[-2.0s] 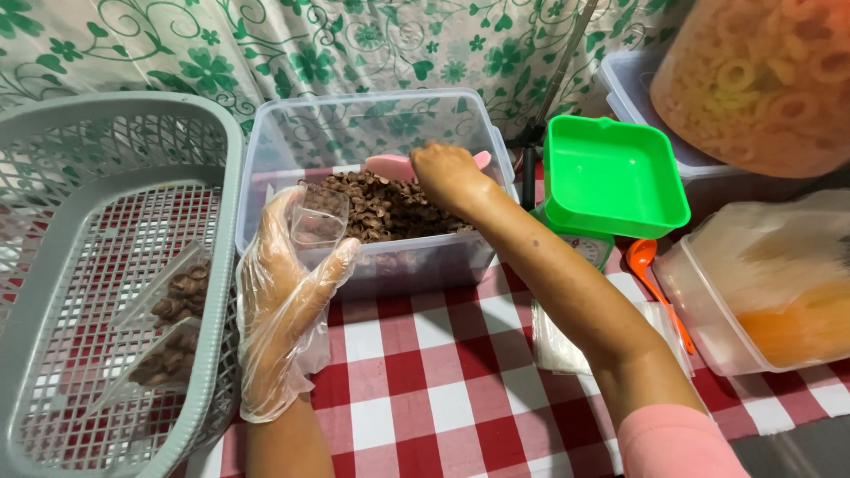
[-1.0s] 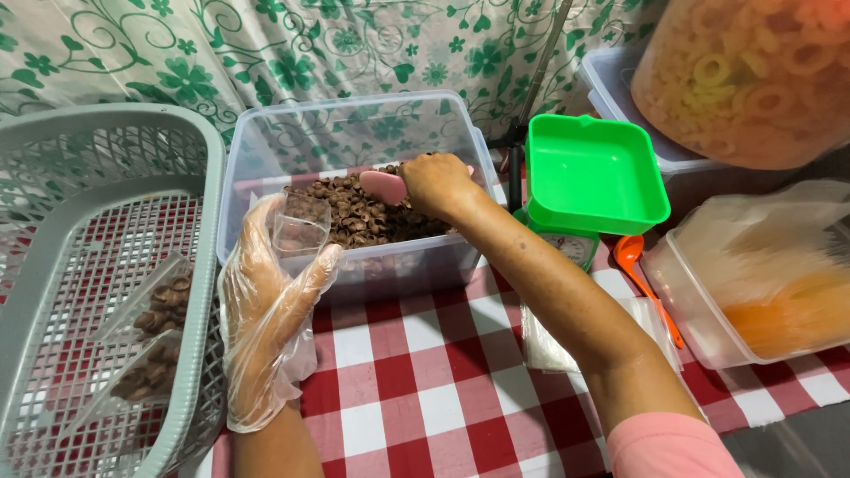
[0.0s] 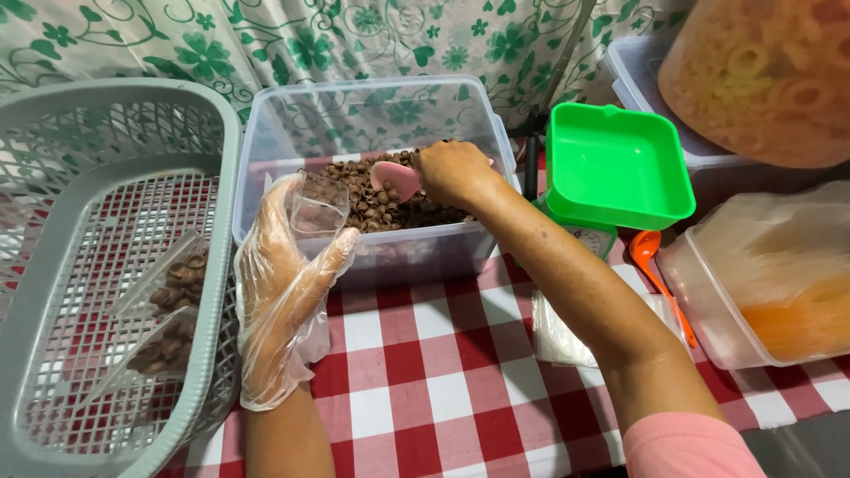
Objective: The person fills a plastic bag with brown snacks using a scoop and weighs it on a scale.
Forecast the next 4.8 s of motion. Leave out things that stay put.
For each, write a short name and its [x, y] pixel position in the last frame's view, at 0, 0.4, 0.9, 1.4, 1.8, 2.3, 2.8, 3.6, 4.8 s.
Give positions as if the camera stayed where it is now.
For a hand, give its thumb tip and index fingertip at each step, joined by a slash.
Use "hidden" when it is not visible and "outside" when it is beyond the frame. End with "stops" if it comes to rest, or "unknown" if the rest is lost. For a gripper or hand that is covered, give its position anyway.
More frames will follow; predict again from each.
pink plastic scoop: [401, 179] [400, 182] [403, 184] [398, 183] [398, 186] [401, 194] [401, 189] [396, 160] [377, 188]
small clear plastic bag: [319, 216] [318, 216] [320, 216] [319, 216] [319, 217] [320, 216] [319, 217] [322, 217] [342, 225]
left hand: [353, 234]/[297, 173] [354, 234]/[298, 174] [354, 234]/[297, 176] [354, 233]/[296, 176] [352, 234]/[299, 177] [354, 233]/[299, 176] [353, 234]/[298, 176] [355, 232]/[298, 176] [375, 237]/[314, 179]
right hand: [441, 175]/[431, 178] [438, 170]/[425, 181] [438, 175]/[429, 177] [433, 180]/[429, 186] [430, 187]/[427, 189] [418, 207]/[424, 194] [420, 201]/[427, 191] [422, 175]/[434, 174] [430, 199]/[430, 191]

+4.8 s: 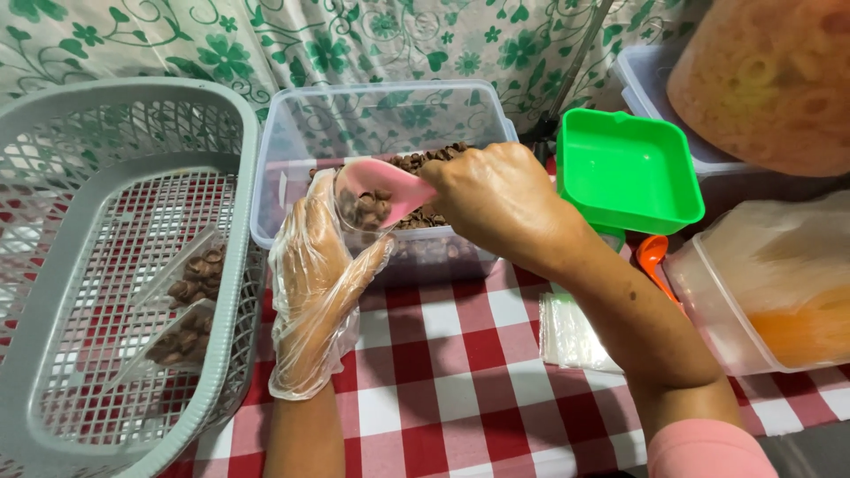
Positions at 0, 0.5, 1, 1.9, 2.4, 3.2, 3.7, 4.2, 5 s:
pink plastic scoop: [393, 189] [386, 195] [386, 196] [426, 137] [431, 144] [433, 157] [434, 167] [420, 188] [410, 200]
right hand: [445, 200]/[445, 192] [445, 196]/[444, 197] [444, 196]/[446, 201] [464, 141]/[464, 146] [458, 139]/[460, 142] [450, 157]/[458, 150] [457, 161]/[463, 156] [451, 181]/[451, 184] [439, 193]/[437, 191]

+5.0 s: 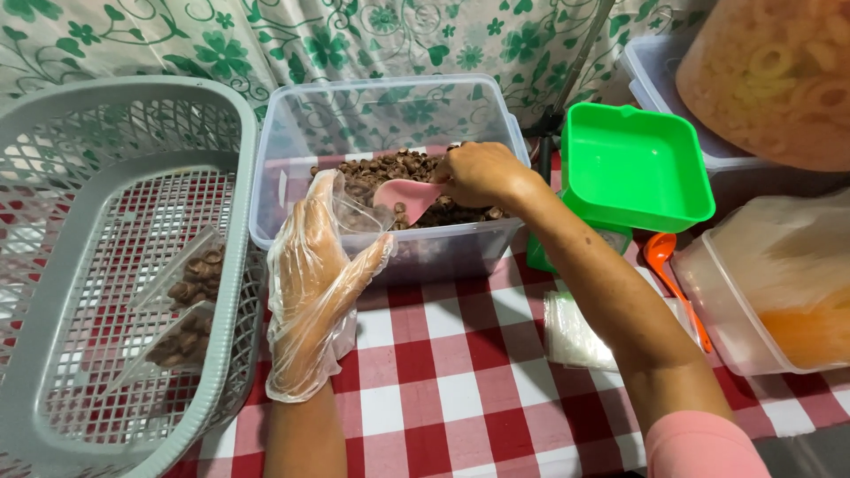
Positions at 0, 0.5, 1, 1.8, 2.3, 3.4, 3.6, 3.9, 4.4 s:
pink plastic scoop: [412, 198] [415, 191] [420, 154] [401, 186] [395, 194] [395, 194] [398, 191] [411, 170] [425, 171]
right hand: [441, 191]/[439, 188] [450, 188]/[445, 191] [478, 160]/[479, 166] [456, 193]/[474, 201] [449, 195]/[453, 205] [467, 216]/[444, 194] [472, 212]/[449, 189] [505, 198]/[476, 175] [488, 194]/[480, 192]

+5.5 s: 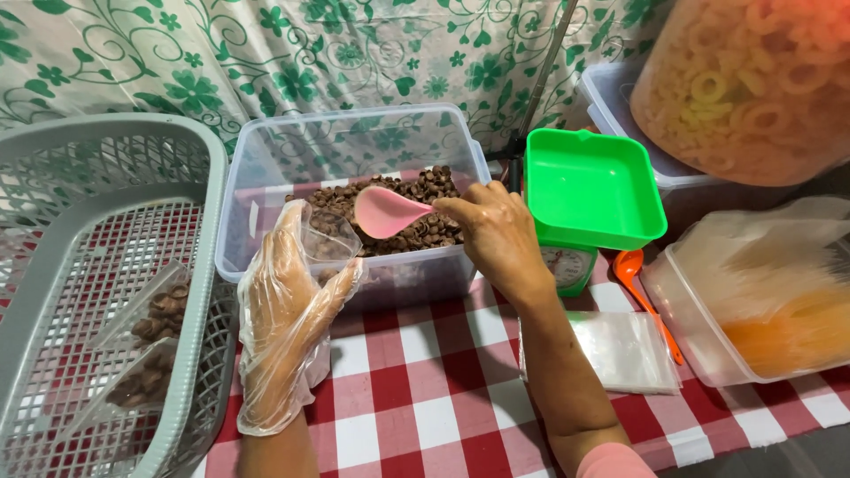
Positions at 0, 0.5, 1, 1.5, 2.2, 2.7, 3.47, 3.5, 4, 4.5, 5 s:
pink plastic scoop: [393, 212] [409, 217] [406, 227] [406, 228] [397, 231] [397, 233] [389, 226] [389, 226] [387, 213] [393, 196] [387, 199]
right hand: [459, 215]/[439, 216] [466, 215]/[449, 219] [462, 215]/[443, 226] [464, 218]/[447, 227] [454, 222]/[438, 232] [452, 227]/[437, 230] [444, 228]/[435, 220] [444, 228]/[436, 218] [447, 221]/[442, 210] [464, 206]/[458, 197] [461, 214]/[455, 203]

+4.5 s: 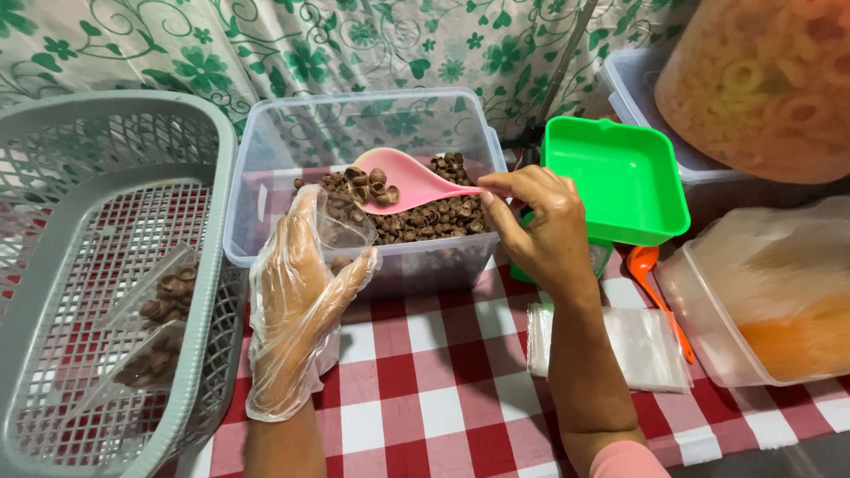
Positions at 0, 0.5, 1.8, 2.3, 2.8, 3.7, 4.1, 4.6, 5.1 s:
pink plastic scoop: [406, 183] [401, 187] [389, 196] [387, 195] [385, 197] [376, 201] [419, 180] [429, 204] [420, 220]
right hand: [480, 196]/[474, 186] [478, 205]/[472, 193] [471, 215]/[461, 207] [468, 214]/[458, 207] [471, 218]/[460, 215] [456, 235]/[446, 229] [487, 201]/[483, 202] [469, 208]/[472, 212] [464, 216]/[465, 219]

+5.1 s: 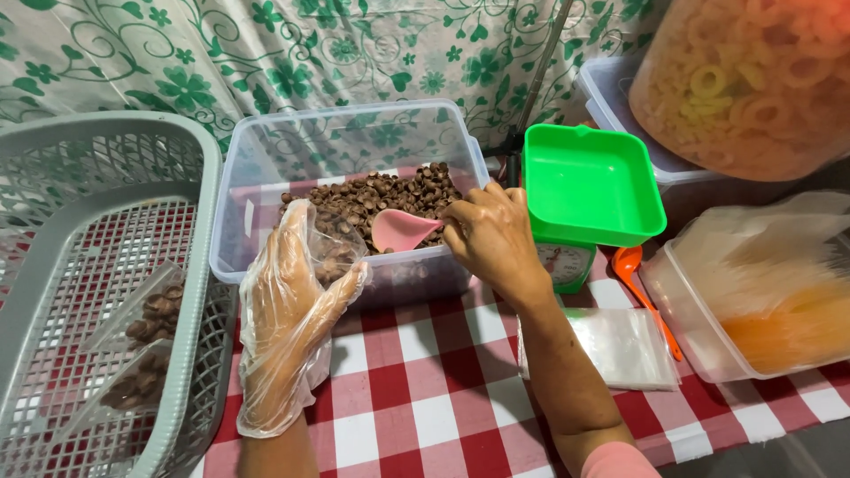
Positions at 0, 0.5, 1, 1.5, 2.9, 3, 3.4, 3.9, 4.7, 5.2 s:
pink plastic scoop: [405, 230] [397, 232] [391, 231] [385, 237] [383, 239] [386, 238] [384, 228] [385, 216] [349, 203] [398, 182]
small clear plastic bag: [337, 248] [337, 249] [335, 250] [333, 253] [333, 253] [334, 253] [333, 255] [333, 254] [328, 251] [305, 278]
left hand: [373, 267]/[304, 200] [379, 265]/[310, 215] [373, 264]/[303, 202] [379, 265]/[307, 208] [386, 257]/[313, 219] [376, 266]/[302, 199] [372, 267]/[304, 203] [373, 265]/[306, 203] [361, 262]/[296, 199] [329, 275]/[257, 204]
right hand: [448, 224]/[450, 228] [447, 228]/[444, 230] [443, 227]/[437, 228] [429, 226]/[439, 233] [435, 224]/[434, 226] [434, 221]/[436, 224] [440, 211]/[441, 214] [456, 201]/[454, 207] [432, 239]/[431, 230] [469, 203]/[471, 201]

